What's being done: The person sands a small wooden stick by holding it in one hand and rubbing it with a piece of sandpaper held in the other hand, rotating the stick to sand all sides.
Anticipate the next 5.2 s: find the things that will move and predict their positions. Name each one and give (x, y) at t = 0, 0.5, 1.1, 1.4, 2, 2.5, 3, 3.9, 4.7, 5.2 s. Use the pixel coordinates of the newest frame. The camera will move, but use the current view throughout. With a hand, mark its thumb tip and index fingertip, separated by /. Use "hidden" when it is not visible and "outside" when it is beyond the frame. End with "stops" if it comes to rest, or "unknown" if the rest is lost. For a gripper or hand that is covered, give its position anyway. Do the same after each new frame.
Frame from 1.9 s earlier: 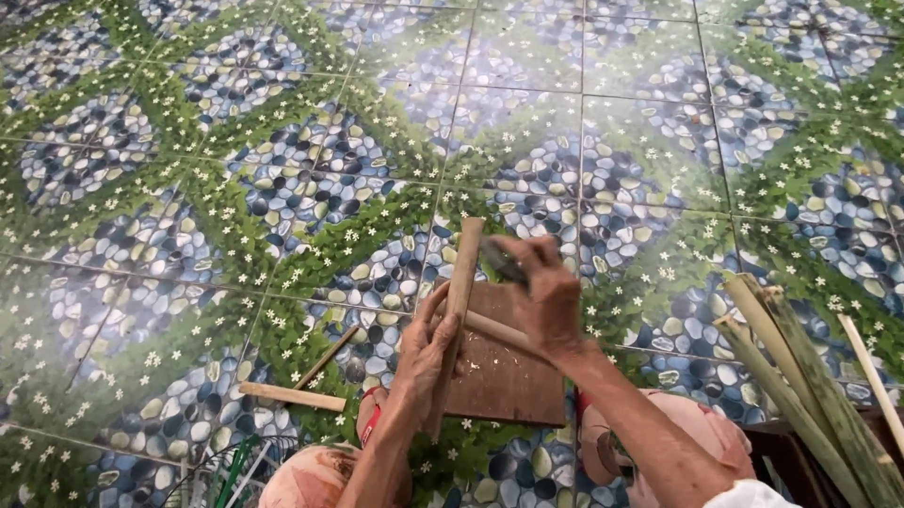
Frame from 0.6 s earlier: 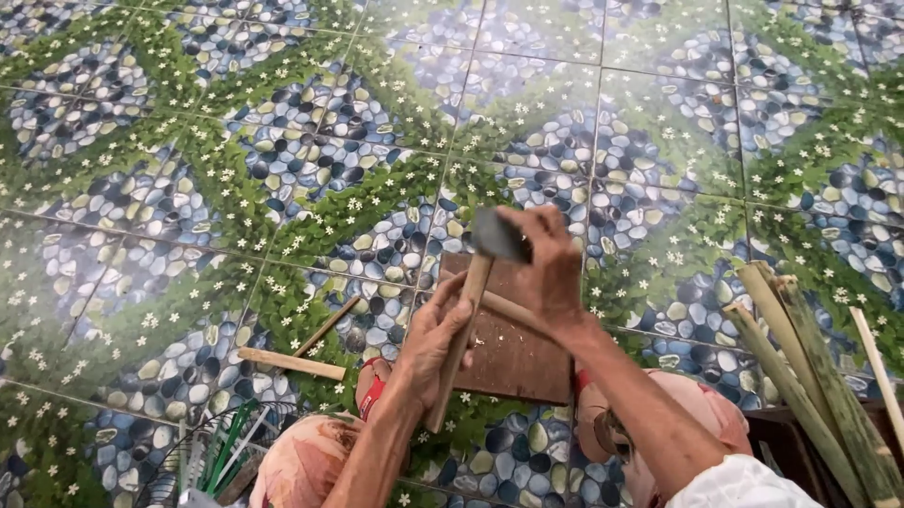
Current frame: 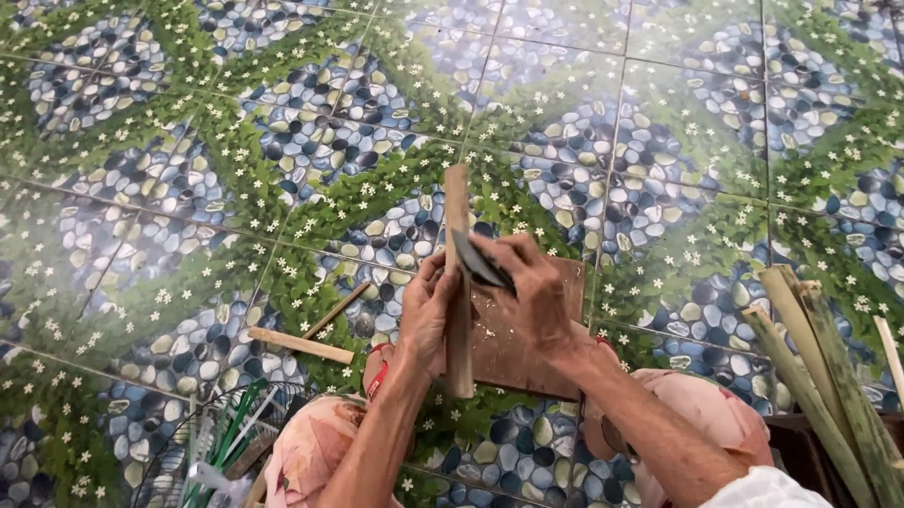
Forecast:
flat wooden stick: (458, 282) (415, 258) (467, 288) (474, 284) (478, 307) (503, 275) (494, 278) (493, 275) (494, 259) (503, 252)
dark sandpaper piece: (482, 264) (441, 347) (491, 249) (545, 217) (542, 223) (577, 207) (529, 240) (532, 232) (552, 220) (574, 214)
left hand: (455, 267)/(457, 258) (398, 240)/(396, 235) (465, 262)/(467, 256) (469, 269)/(479, 262) (482, 274)/(497, 255) (504, 311)/(497, 264) (492, 312)/(483, 265) (492, 309)/(490, 263) (472, 283)/(484, 271) (484, 304)/(481, 261)
right hand: (479, 270)/(473, 238) (449, 338)/(424, 316) (485, 270)/(486, 224) (530, 218)/(544, 218) (530, 218)/(537, 205) (540, 200)/(579, 191) (504, 240)/(536, 220) (509, 232)/(538, 211) (527, 215)/(548, 201) (541, 198)/(573, 196)

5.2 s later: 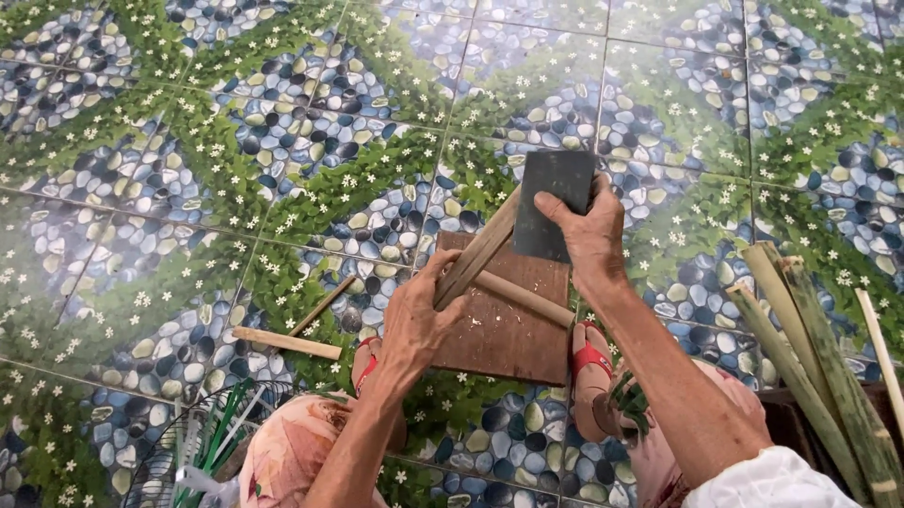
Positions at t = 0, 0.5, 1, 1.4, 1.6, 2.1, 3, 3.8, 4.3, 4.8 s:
flat wooden stick: (484, 246) (472, 247) (468, 269) (471, 272) (473, 274) (489, 266) (422, 218) (472, 276) (446, 258) (453, 252)
dark sandpaper piece: (554, 205) (527, 223) (491, 255) (495, 243) (529, 213) (588, 183) (495, 255) (513, 242) (447, 262) (462, 246)
left hand: (466, 298)/(462, 255) (459, 298)/(452, 255) (470, 290)/(467, 260) (472, 296)/(471, 263) (472, 297)/(476, 263) (475, 296)/(478, 263) (338, 234)/(338, 204) (467, 321)/(461, 303) (452, 291)/(454, 272) (459, 288)/(448, 250)
right hand: (520, 190)/(553, 186) (498, 220)/(534, 196) (474, 253)/(494, 235) (479, 236)/(501, 222) (508, 206)/(534, 196) (566, 176)/(588, 171) (484, 251)/(491, 229) (508, 247)/(517, 225) (465, 283)/(440, 240) (465, 265)/(455, 219)

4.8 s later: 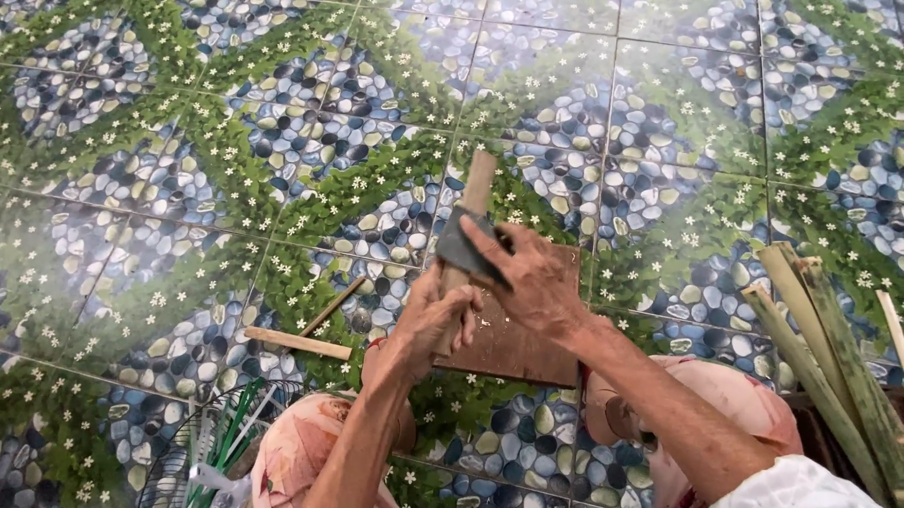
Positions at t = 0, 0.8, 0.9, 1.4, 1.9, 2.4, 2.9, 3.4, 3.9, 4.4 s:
flat wooden stick: (463, 254) (472, 272) (479, 268) (482, 273) (482, 266) (513, 254) (464, 288) (465, 272) (459, 273) (467, 280)
dark sandpaper piece: (473, 248) (479, 252) (495, 229) (500, 233) (512, 217) (604, 173) (522, 186) (517, 189) (495, 227) (491, 229)
left hand: (470, 290)/(459, 252) (481, 296)/(489, 307) (475, 302)/(485, 269) (480, 308)/(489, 264) (483, 308)/(488, 264) (487, 300)/(494, 268) (483, 275)/(484, 289) (473, 277)/(472, 278) (469, 270)/(469, 263) (486, 275)/(479, 288)
right hand: (476, 267)/(465, 221) (485, 278)/(478, 220) (509, 248)/(495, 192) (480, 266)/(501, 195) (522, 226)/(520, 176) (602, 168)/(582, 196) (512, 216)/(513, 234) (515, 223)/(510, 224) (506, 225)/(496, 187) (513, 250)/(495, 199)

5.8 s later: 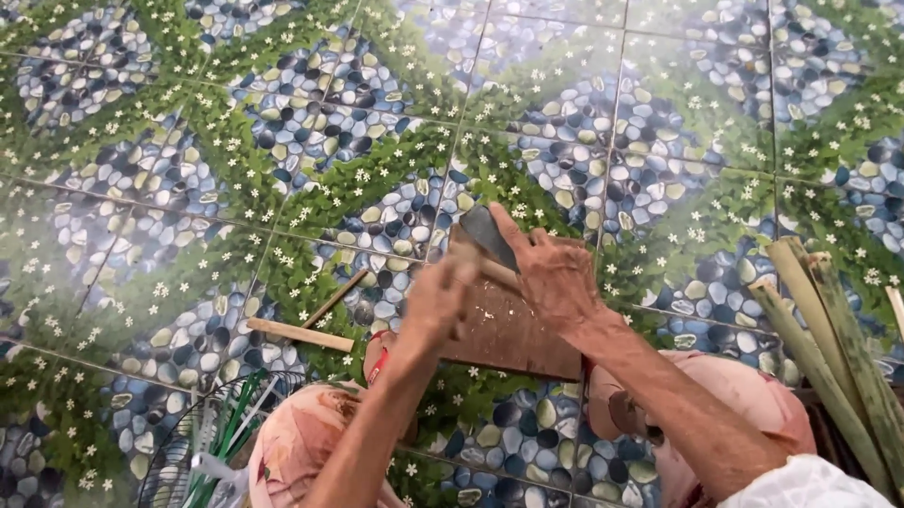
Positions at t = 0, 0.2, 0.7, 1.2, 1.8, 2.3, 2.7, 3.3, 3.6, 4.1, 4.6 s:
flat wooden stick: (452, 282) (448, 285) (448, 317) (456, 343) (455, 348) (450, 338) (457, 356) (455, 353) (456, 354) (449, 346) (451, 355)
dark sandpaper piece: (487, 234) (488, 234) (511, 220) (487, 226) (482, 237) (482, 240) (485, 238) (485, 238) (486, 235) (480, 242) (484, 234)
left hand: (474, 265)/(480, 280) (468, 260)/(473, 272) (479, 256)/(466, 223) (497, 259)/(501, 243) (483, 267)/(481, 242) (469, 255)/(466, 230) (489, 269)/(487, 250) (489, 267)/(492, 254) (493, 270)/(498, 258) (474, 255)/(477, 243) (489, 264)/(482, 248)
right hand: (517, 256)/(487, 198) (524, 261)/(485, 200) (506, 243)/(505, 192) (495, 255)/(484, 190) (482, 264)/(488, 206) (491, 265)/(486, 207) (488, 267)/(488, 210) (482, 269)/(483, 209) (482, 270)/(483, 210) (482, 268)/(486, 209) (495, 265)/(492, 203)

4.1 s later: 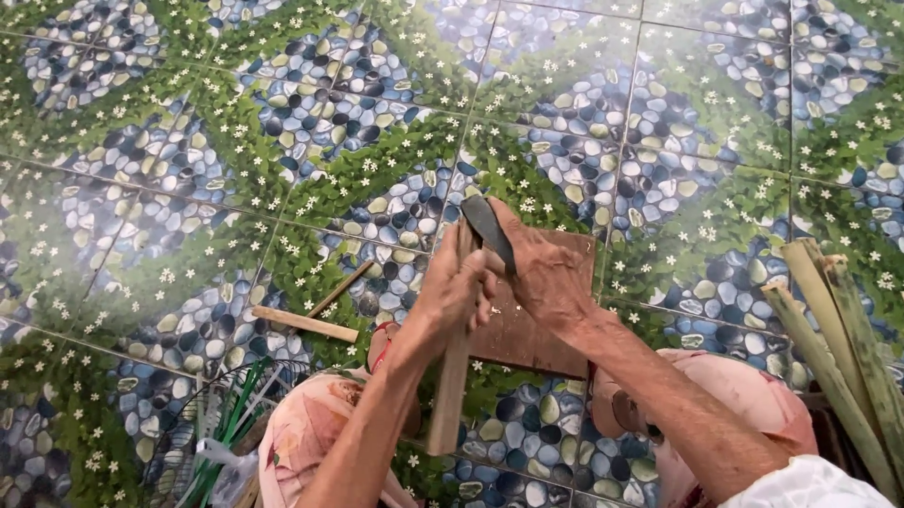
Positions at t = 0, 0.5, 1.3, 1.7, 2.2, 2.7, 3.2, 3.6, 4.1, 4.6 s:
flat wooden stick: (455, 339) (458, 348) (430, 252) (430, 243) (503, 261) (488, 279) (487, 281) (480, 291) (475, 314) (482, 310)
dark sandpaper piece: (487, 233) (492, 225) (496, 263) (477, 259) (609, 138) (586, 179) (561, 156) (531, 176) (502, 208) (516, 196)
left hand: (482, 247)/(485, 234) (496, 256)/(489, 239) (386, 200)/(415, 200) (384, 198)/(422, 194) (418, 295)/(508, 228) (495, 277)/(497, 240) (502, 274)/(504, 255) (504, 276)/(507, 247) (494, 269)/(498, 247) (500, 271)/(505, 247)
right hand: (489, 259)/(494, 199) (503, 257)/(500, 194) (485, 288)/(486, 275) (471, 282)/(456, 281) (600, 161)/(598, 185) (595, 167)/(594, 157) (572, 188)/(575, 159) (537, 204)/(537, 156) (502, 254)/(510, 189) (530, 232)/(530, 180)

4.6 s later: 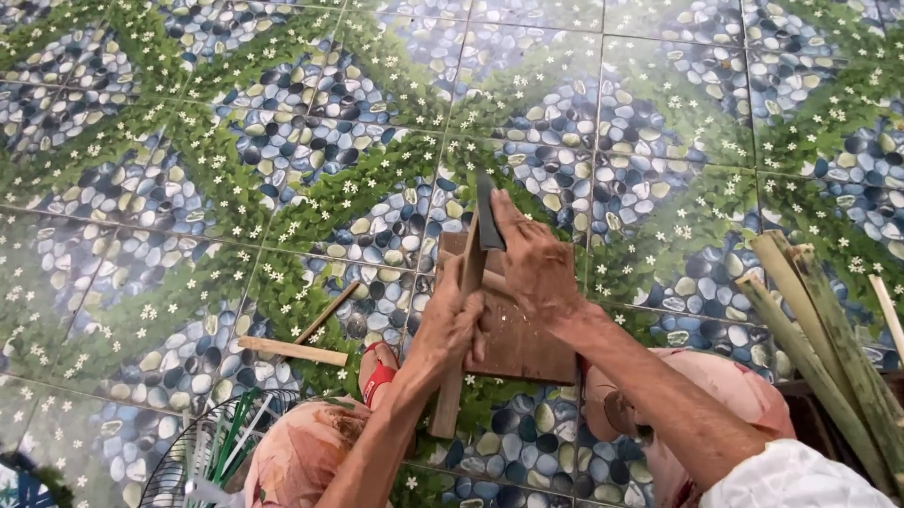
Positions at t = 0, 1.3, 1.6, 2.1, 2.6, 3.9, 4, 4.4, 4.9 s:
flat wooden stick: (460, 325) (460, 330) (469, 315) (457, 309) (445, 322) (448, 336) (443, 332) (442, 329) (426, 290)
dark sandpaper piece: (487, 212) (483, 210) (508, 203) (495, 197) (477, 212) (482, 220) (471, 231) (476, 222) (503, 201)
left hand: (476, 285)/(480, 262) (476, 289)/(482, 268) (484, 285)/(486, 273) (487, 279)/(471, 245) (453, 262)/(472, 265) (466, 265)/(484, 264) (449, 259)/(473, 269) (456, 258)/(485, 278) (424, 237)/(436, 239)
right hand: (503, 246)/(500, 196) (500, 232)/(498, 190) (516, 213)/(499, 199) (502, 219)/(497, 245) (489, 241)/(483, 199) (470, 246)/(483, 185) (458, 269)/(470, 206) (464, 268)/(486, 194) (513, 220)/(519, 210)

